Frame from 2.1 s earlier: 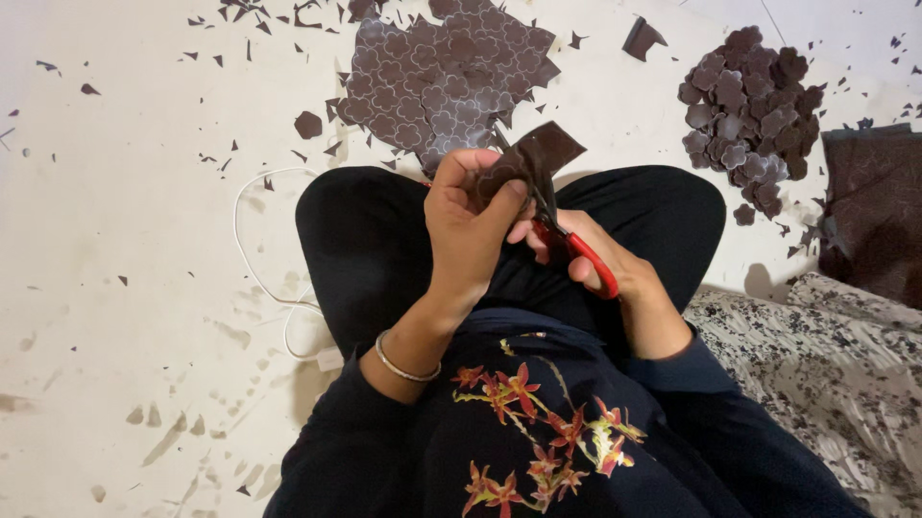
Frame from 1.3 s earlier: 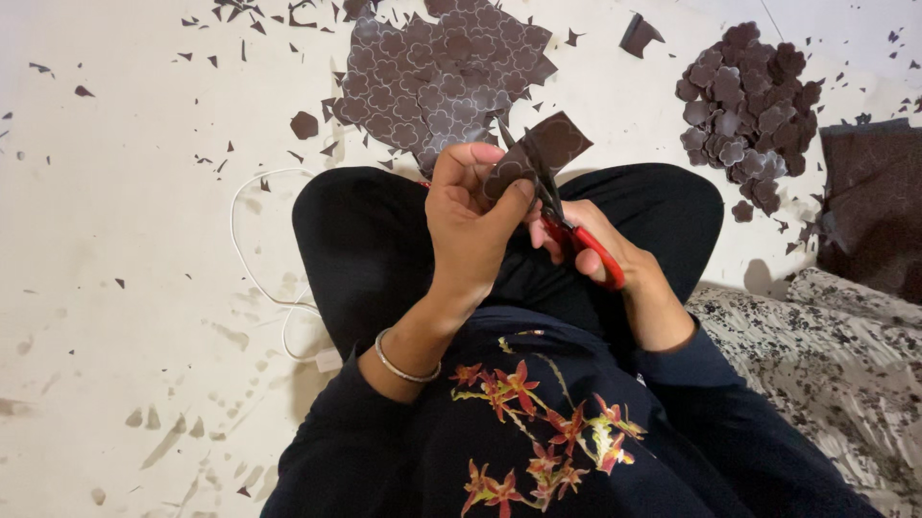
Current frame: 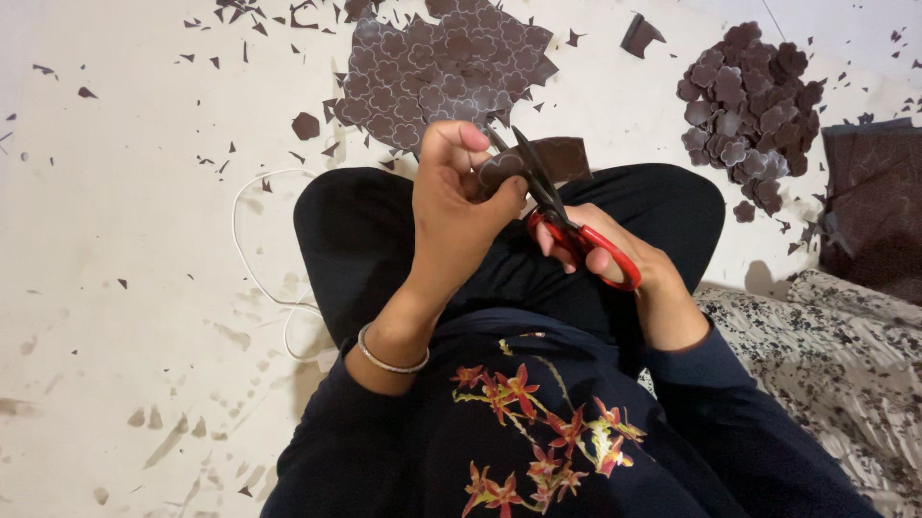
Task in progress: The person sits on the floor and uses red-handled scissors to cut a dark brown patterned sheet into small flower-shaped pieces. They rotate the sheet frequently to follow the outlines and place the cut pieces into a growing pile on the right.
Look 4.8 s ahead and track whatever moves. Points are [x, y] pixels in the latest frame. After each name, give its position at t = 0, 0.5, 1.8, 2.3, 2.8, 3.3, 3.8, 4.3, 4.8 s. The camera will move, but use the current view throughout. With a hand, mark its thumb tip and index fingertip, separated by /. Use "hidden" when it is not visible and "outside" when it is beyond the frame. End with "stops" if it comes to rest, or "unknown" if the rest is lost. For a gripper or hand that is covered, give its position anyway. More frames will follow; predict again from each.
brown flower-outlined sheet piece: [501, 170] [497, 159] [498, 152] [495, 158] [493, 152] [497, 152] stops
left hand: [521, 180]/[481, 143] [518, 170]/[483, 129] [510, 163]/[489, 134] [511, 167]/[494, 142] [515, 158]/[493, 131] [519, 164]/[493, 133] [506, 156]/[478, 129] [506, 160]/[480, 127] [514, 157]/[487, 115]

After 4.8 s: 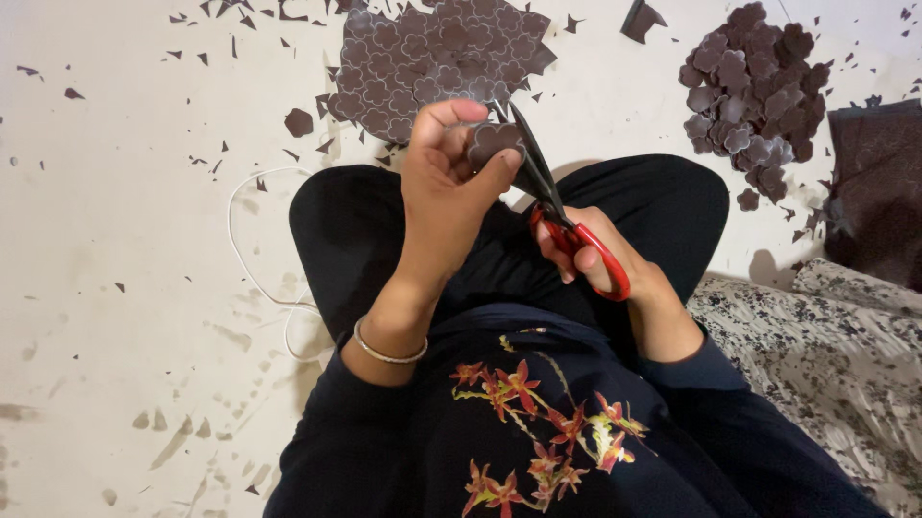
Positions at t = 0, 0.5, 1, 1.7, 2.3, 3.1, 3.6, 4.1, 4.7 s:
red-handled scissors: [553, 206] [549, 207] [542, 214] [539, 211] [535, 210] [542, 200] [554, 202] [542, 207] [586, 165]
brown flower-outlined sheet piece: [494, 142] [492, 142] [498, 146] [502, 155] [503, 154] [503, 149] [478, 134] [487, 136] [462, 118]
left hand: [512, 155]/[482, 112] [510, 154]/[485, 115] [515, 157]/[487, 125] [502, 150]/[479, 137] [496, 150]/[478, 146] [492, 144]/[479, 133] [494, 150]/[477, 104] [500, 155]/[476, 112] [441, 128]/[446, 104]
right hand: [598, 259]/[548, 247] [594, 255]/[548, 251] [588, 256]/[542, 259] [583, 259]/[535, 254] [573, 257]/[530, 259] [589, 245]/[530, 249] [577, 251]/[534, 233] [568, 253]/[529, 241] [628, 188]/[553, 211]

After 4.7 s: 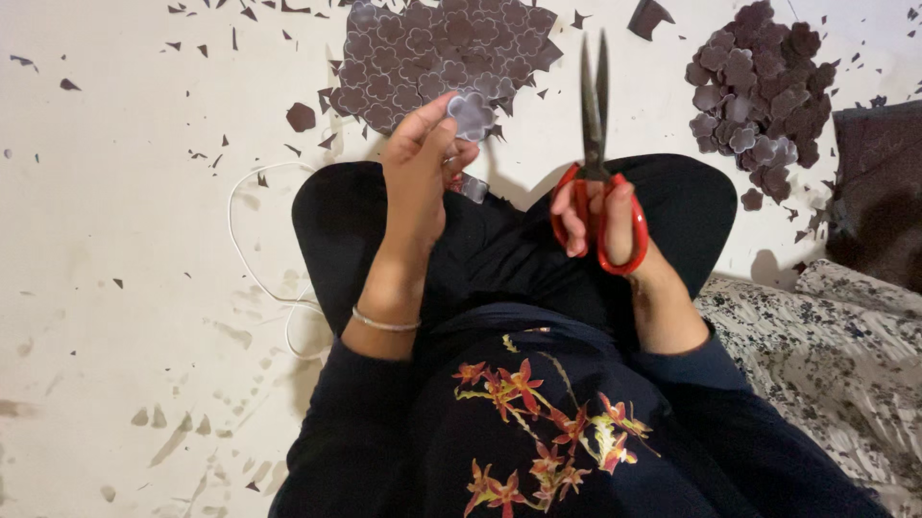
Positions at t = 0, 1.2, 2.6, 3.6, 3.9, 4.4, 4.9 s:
red-handled scissors: [595, 165] [613, 133] [601, 132] [604, 151] [632, 154] [567, 195] [548, 205]
brown flower-outlined piece with pointed corners: [473, 189] [473, 189] hidden [535, 203] [553, 176] [506, 150] [504, 146]
left hand: [448, 127]/[453, 102] [670, 319]/[710, 329] [520, 220]/[528, 213] [524, 183]/[521, 148] [539, 192]/[539, 155] [512, 164]/[499, 155] [516, 159]/[496, 149]
right hand: [638, 190]/[560, 211] [655, 122]/[588, 165] [611, 128]/[570, 164] [554, 197]/[547, 180] [561, 193]/[565, 188] [560, 236]/[530, 199] [555, 252]/[512, 213]

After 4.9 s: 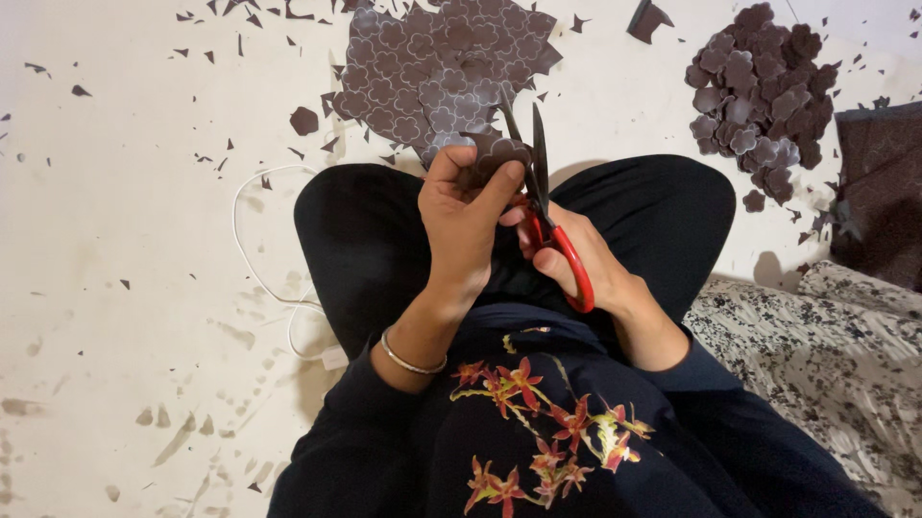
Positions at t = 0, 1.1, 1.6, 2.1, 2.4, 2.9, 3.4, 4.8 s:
red-handled scissors: [542, 213] [544, 211] [551, 209] [550, 205] [559, 200] [550, 208] [551, 208] [552, 201]
brown flower-outlined piece with pointed corners: [498, 155] [496, 155] [494, 152] [488, 147] [483, 143] [501, 150] [503, 150] [509, 149]
left hand: [511, 169]/[491, 158] [509, 169]/[494, 158] [509, 169]/[492, 152] [500, 164]/[490, 145] [496, 156]/[486, 137] [515, 168]/[498, 140] [515, 170]/[498, 139] [520, 165]/[503, 142]
right hand: [547, 259]/[508, 221] [578, 254]/[528, 244] [593, 252]/[540, 242] [595, 251]/[555, 250] [600, 248]/[539, 237] [583, 266]/[519, 223] [590, 263]/[519, 231] [603, 245]/[548, 240]

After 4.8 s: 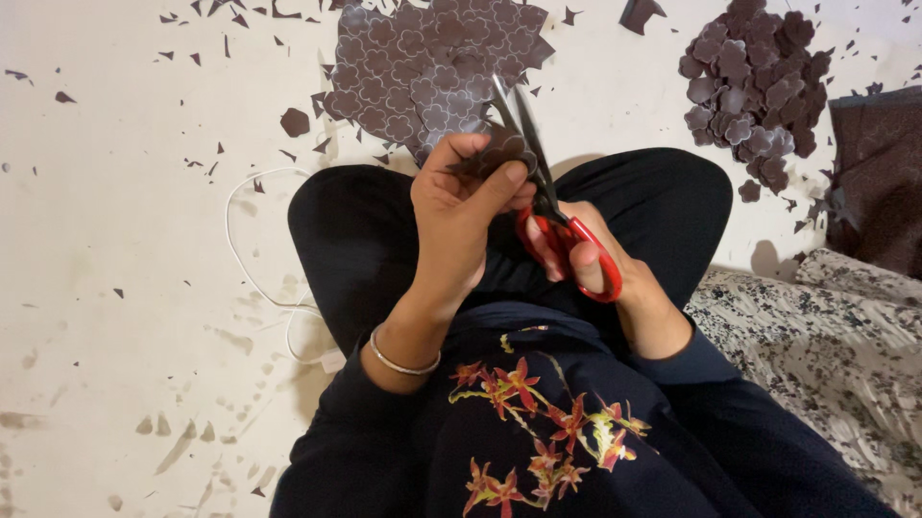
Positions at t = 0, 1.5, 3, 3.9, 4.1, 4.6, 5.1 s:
brown flower-outlined piece with pointed corners: [503, 154] [503, 171] [489, 144] [487, 140] [491, 140] [495, 138] [496, 146]
left hand: [515, 170]/[496, 147] [514, 181]/[515, 182] [511, 158]/[504, 160] stops
right hand: [600, 252]/[544, 245] [614, 275]/[552, 237] [588, 267]/[544, 236] [588, 261]/[543, 240] [590, 260]/[537, 240] [586, 261]/[522, 237] [594, 256]/[538, 240]

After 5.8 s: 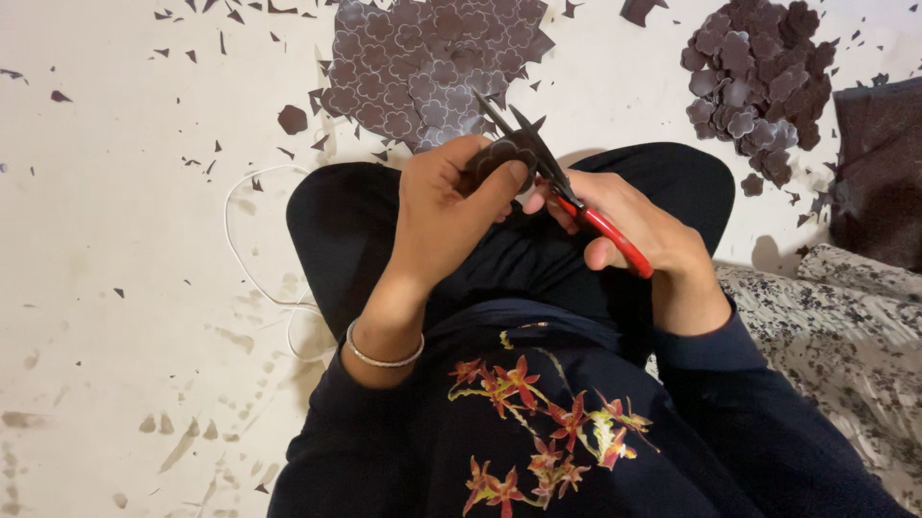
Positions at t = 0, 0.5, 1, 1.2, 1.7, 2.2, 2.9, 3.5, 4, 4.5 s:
red-handled scissors: [562, 189] [562, 192] [557, 187] [558, 191] [555, 190] [555, 187] [558, 188] [611, 149] [565, 185] [556, 192]
brown flower-outlined piece with pointed corners: [503, 161] [497, 163] [497, 143] [495, 146] [498, 142] [498, 140] [497, 145] [536, 162] [507, 139] [506, 149]
left hand: [519, 167]/[518, 172] [513, 168]/[510, 174] [511, 146]/[507, 147] [509, 152]/[504, 157] [514, 147]/[507, 154] [513, 145]/[504, 152] [512, 150]/[501, 163] [546, 174]/[542, 166] [517, 146]/[510, 154] [518, 156]/[510, 166]
right hand: [606, 262]/[536, 207] [619, 261]/[565, 227] [605, 254]/[555, 223] [607, 261]/[550, 224] [607, 256]/[557, 229] [607, 248]/[557, 228] [595, 255]/[550, 221] [559, 189]/[560, 178] [592, 245]/[531, 187] [593, 263]/[532, 214]

